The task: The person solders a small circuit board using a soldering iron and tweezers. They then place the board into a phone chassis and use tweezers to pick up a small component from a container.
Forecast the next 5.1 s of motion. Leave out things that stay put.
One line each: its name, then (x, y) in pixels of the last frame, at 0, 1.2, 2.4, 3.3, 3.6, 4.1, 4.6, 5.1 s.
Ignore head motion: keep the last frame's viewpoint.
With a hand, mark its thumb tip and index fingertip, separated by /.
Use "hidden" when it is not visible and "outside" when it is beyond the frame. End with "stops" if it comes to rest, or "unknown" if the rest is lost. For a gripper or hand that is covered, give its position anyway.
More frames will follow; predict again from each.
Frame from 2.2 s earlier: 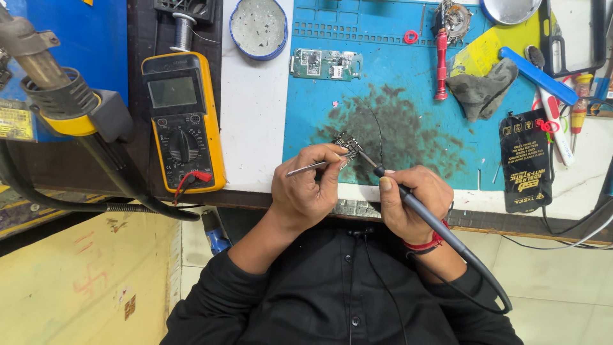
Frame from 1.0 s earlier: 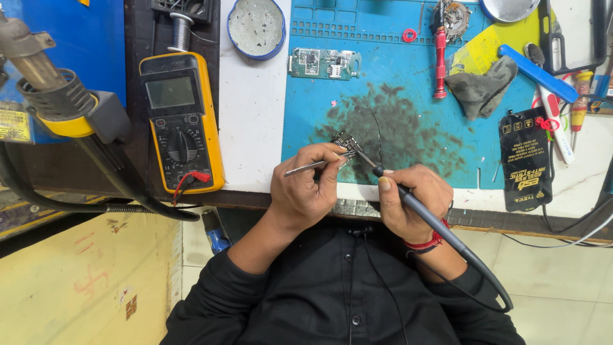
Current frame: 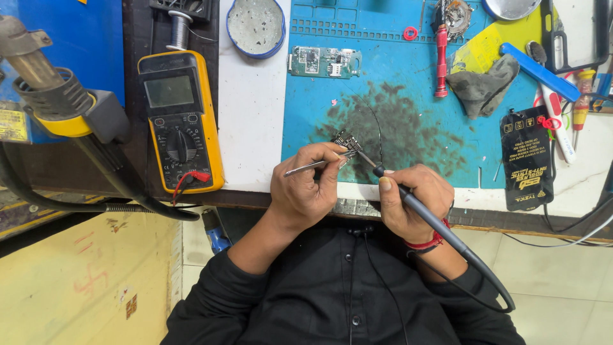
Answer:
grey soldering iron: (414, 203) (413, 203) (413, 203) (413, 194) (365, 186) (395, 184) (410, 215) (410, 213)
metal tweezers: (317, 165) (317, 165) (317, 164) (309, 164) (275, 164) (302, 163) (318, 163) (318, 164)
small black circuit board: (343, 148) (343, 148) (343, 148) (343, 148) (333, 158) (356, 136) stops
left hand: (344, 157)/(331, 154) (345, 158)/(331, 154) (343, 156)/(331, 154) (333, 156)/(322, 152) (298, 158)/(280, 153) (328, 157)/(313, 151) (343, 157)/(332, 153) (344, 156)/(332, 153)
right hand: (383, 174)/(393, 177) (382, 174)/(393, 177) (383, 175)/(393, 177) (389, 172)/(395, 162) (359, 174)/(351, 147) (367, 161)/(392, 138) (385, 183)/(392, 181) (382, 182)/(390, 182)

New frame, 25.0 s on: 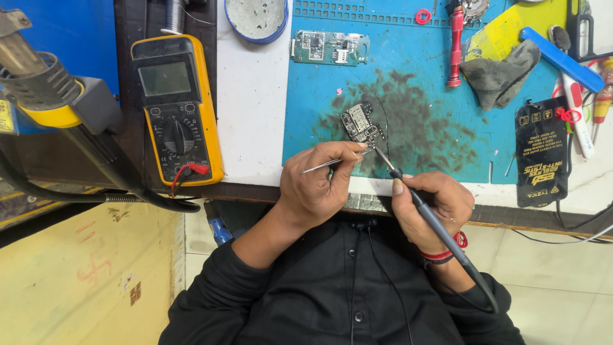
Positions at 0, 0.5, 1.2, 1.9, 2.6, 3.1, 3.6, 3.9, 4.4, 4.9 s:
grey soldering iron: (425, 212) (423, 212) (423, 212) (420, 213) (418, 214) (418, 214) (433, 210) (400, 183) (401, 179) (411, 212)
metal tweezers: (334, 161) (333, 161) (332, 160) (332, 160) (331, 159) (331, 159) (331, 160) (296, 155) (283, 185) (314, 172)
small black circuit board: (361, 124) (361, 124) (361, 124) (361, 124) (361, 124) (361, 124) (361, 124) (359, 130) (341, 137) (341, 137)
left hand: (359, 156)/(350, 152) (359, 156)/(351, 152) (356, 154)/(347, 151) (357, 153)/(346, 150) (356, 154)/(345, 151) (356, 153)/(345, 151) (357, 155)/(345, 151) (326, 151)/(311, 141) (308, 174)/(300, 159) (342, 159)/(340, 151)
right hand: (398, 182)/(408, 178) (398, 182)/(406, 179) (395, 180)/(405, 178) (391, 184)/(402, 182) (388, 186)/(400, 183) (387, 187)/(397, 183) (407, 187)/(412, 173) (366, 167)/(391, 139) (377, 169)/(404, 134) (387, 183)/(400, 178)

